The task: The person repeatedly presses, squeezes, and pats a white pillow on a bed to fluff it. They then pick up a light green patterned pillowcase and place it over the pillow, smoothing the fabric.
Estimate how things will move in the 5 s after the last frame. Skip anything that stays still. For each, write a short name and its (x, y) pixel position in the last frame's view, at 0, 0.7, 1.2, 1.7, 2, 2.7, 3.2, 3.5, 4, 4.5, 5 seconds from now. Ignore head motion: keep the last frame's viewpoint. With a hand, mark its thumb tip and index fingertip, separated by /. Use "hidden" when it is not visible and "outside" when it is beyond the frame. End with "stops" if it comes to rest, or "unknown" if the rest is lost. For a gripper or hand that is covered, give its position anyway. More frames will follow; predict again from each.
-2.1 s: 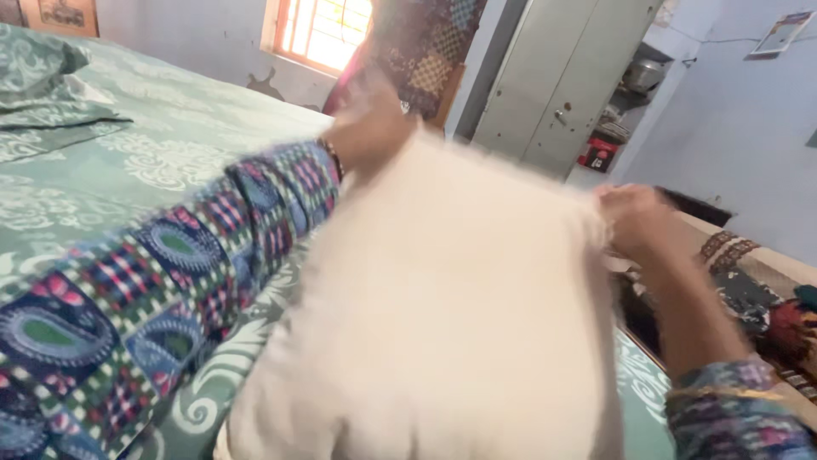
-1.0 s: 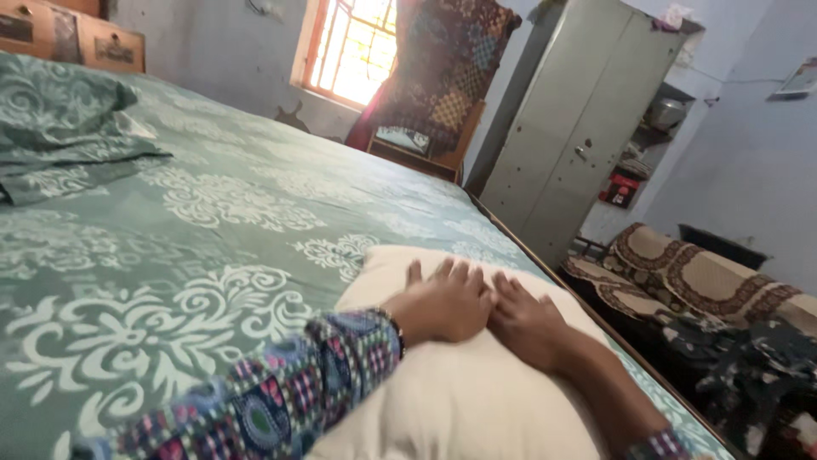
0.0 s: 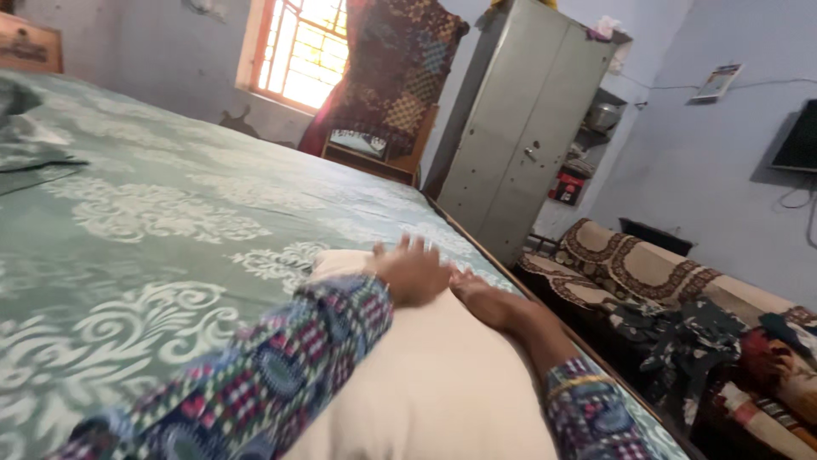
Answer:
white pillow: (428, 371) (430, 382) (427, 379) (434, 386) (411, 389) (401, 331) (400, 322) stops
light green patterned pillowcase: (18, 112) (18, 112) (18, 112) (18, 112) (18, 112) (18, 112) outside outside outside (420, 261) (450, 221)
left hand: (446, 277)/(437, 257) (445, 316)/(426, 324) (452, 303)/(431, 304) (429, 272)/(389, 276) (403, 260)/(369, 264) (389, 299)/(373, 269) outside outside (158, 11)/(149, 12) (555, 181)/(516, 153) (338, 200)/(337, 196)
right hand: (455, 279)/(455, 266) (463, 312)/(467, 315) (452, 304)/(446, 333) (470, 311)/(479, 309) (465, 293)/(489, 312) (472, 345)/(459, 297) (457, 329)/(451, 294) (451, 329)/(460, 296) (415, 319)/(421, 272) (470, 224)/(459, 224) (683, 166)/(646, 148)

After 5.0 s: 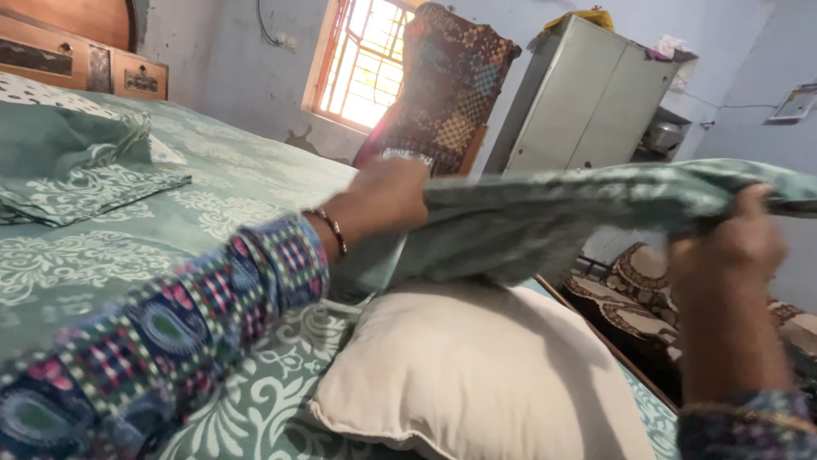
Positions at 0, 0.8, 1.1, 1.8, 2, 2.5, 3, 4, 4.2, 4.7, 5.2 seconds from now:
white pillow: (472, 377) (472, 377) (472, 377) (472, 377) (472, 377) (472, 377) (472, 377) (517, 417) (555, 421) (528, 353) (526, 304)
light green patterned pillowcase: (523, 224) (469, 328) (462, 337) (474, 310) (484, 311) (504, 338) (491, 184) (469, 284) (465, 287) (470, 267) (474, 278)
left hand: (415, 204)/(414, 201) (495, 305)/(505, 295) (500, 274)/(503, 269) (441, 317)/(465, 302) (452, 316)/(471, 299) (480, 273)/(479, 264) (540, 210)/(535, 206) (471, 337)/(451, 342) (465, 319)/(449, 343) (410, 283)/(429, 312) (396, 306)/(397, 310)
right hand: (766, 182)/(724, 164) (543, 261)/(539, 242) (537, 251)/(525, 247) (523, 307)/(511, 276) (516, 310)/(507, 277) (578, 303)/(559, 306) (603, 185)/(571, 188) (595, 385)/(620, 431) (663, 396)/(684, 448) (633, 413)/outside (603, 386)/(612, 394)

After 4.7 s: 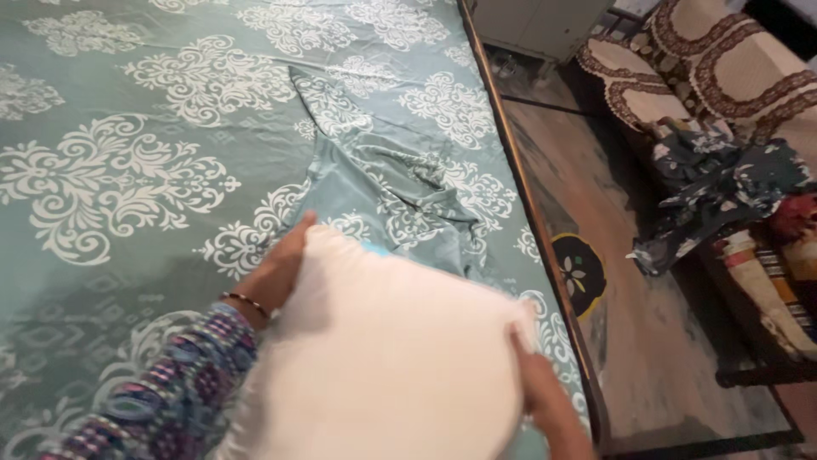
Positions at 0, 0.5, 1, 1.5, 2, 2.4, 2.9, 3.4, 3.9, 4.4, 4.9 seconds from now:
white pillow: (383, 364) (377, 335) (377, 335) (377, 335) (377, 335) (377, 335) (365, 348) (396, 326) (384, 337) (401, 354) (397, 358)
light green patterned pillowcase: (383, 185) (390, 193) (400, 199) (393, 205) (444, 86) (422, 188) (419, 186) (425, 171) (414, 170) stops
left hand: (311, 216)/(336, 243) (309, 224)/(311, 225) (327, 222)/(333, 219) (291, 184)/(288, 185) (320, 72)/(326, 57) (314, 239)/(318, 231) (320, 240)/(295, 242) (291, 264)/(287, 258) (311, 202)/(328, 176) (385, 299)/(373, 254) (395, 257)/(426, 236)
right hand: (515, 326)/(500, 360) (509, 284)/(520, 282) (521, 207)/(527, 217) (518, 209)/(524, 240) (573, 160)/(571, 156) (518, 297)/(510, 277) (379, 296)/(412, 280) (479, 273)/(499, 305) (433, 267)/(428, 253) (447, 317)/(474, 289) (436, 327)/(436, 305)

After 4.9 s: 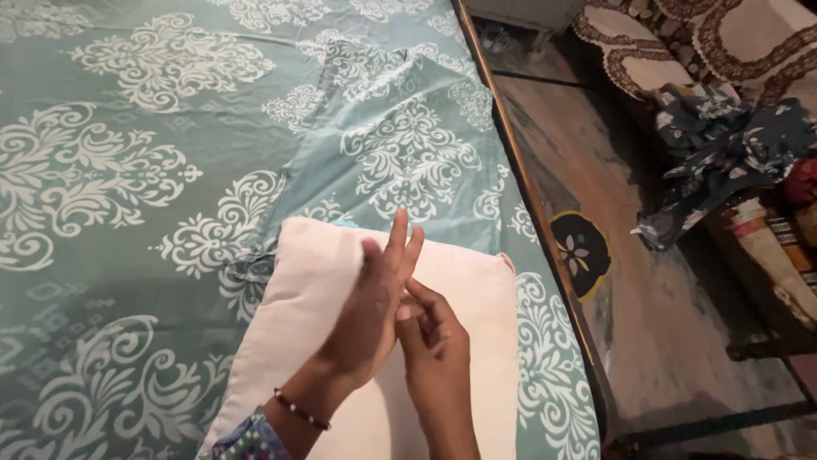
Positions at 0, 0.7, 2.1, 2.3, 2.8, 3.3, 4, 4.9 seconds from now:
white pillow: (370, 358) (370, 358) (340, 339) (346, 355) (350, 368) (360, 378) (355, 371) (357, 368)
left hand: (362, 243)/(400, 220) (456, 310)/(521, 319) (436, 307)/(432, 266) (437, 308)/(431, 266) (438, 322)/(431, 280) (424, 334)/(434, 306) (427, 390)/(441, 344) (414, 380)/(406, 328)
right hand: (413, 312)/(414, 290) (444, 353)/(427, 322) (457, 279)/(477, 266) (460, 296)/(482, 279) (448, 357)/(467, 325) (441, 390)/(454, 357) (435, 403)/(451, 365) (430, 349)/(449, 309)

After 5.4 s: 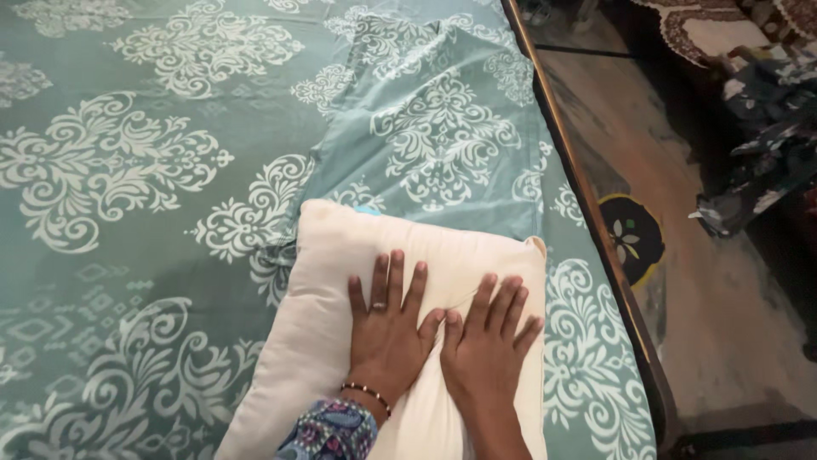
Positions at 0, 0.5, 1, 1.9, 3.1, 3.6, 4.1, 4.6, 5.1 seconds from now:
white pillow: (402, 345) (397, 338) (401, 326) (395, 318) (402, 312) (399, 320) (389, 326) (392, 340) (388, 325)
left hand: (438, 310)/(419, 263) (428, 261)/(415, 228) (441, 306)/(438, 267) (436, 322)/(438, 277) (384, 253)/(376, 218) (383, 285)/(378, 246) (367, 354)/(362, 308) (359, 302)/(354, 259) (353, 367)/(346, 322)
right hand: (452, 310)/(491, 274) (439, 341)/(465, 302) (457, 280)/(476, 254) (457, 281)/(478, 257) (393, 306)/(406, 265) (398, 272)/(418, 235) (389, 308)/(412, 264) (365, 385)/(384, 338) (382, 282)/(401, 238)

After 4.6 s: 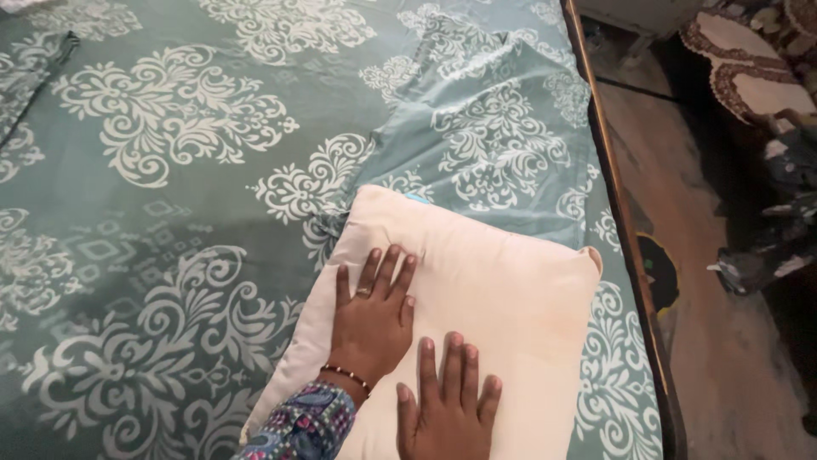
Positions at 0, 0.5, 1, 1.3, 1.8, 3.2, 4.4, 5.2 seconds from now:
white pillow: (440, 345) (436, 330) (442, 334) (446, 334) (465, 316) (471, 309) (453, 300) (448, 292)
left hand: (409, 303)/(409, 260) (395, 366)/(395, 321) (391, 370)/(393, 322) (397, 368)/(391, 314) (351, 185)/(348, 207) (485, 276)/(484, 235) (495, 246)/(489, 212) (499, 256)/(497, 221)
right hand: (406, 385)/(431, 341) (431, 286)/(456, 245) (411, 393)/(442, 350) (466, 395)/(511, 364) (647, 316)/(612, 306) (485, 291)/(505, 251) (511, 242)/(523, 217) (510, 254)/(525, 227)

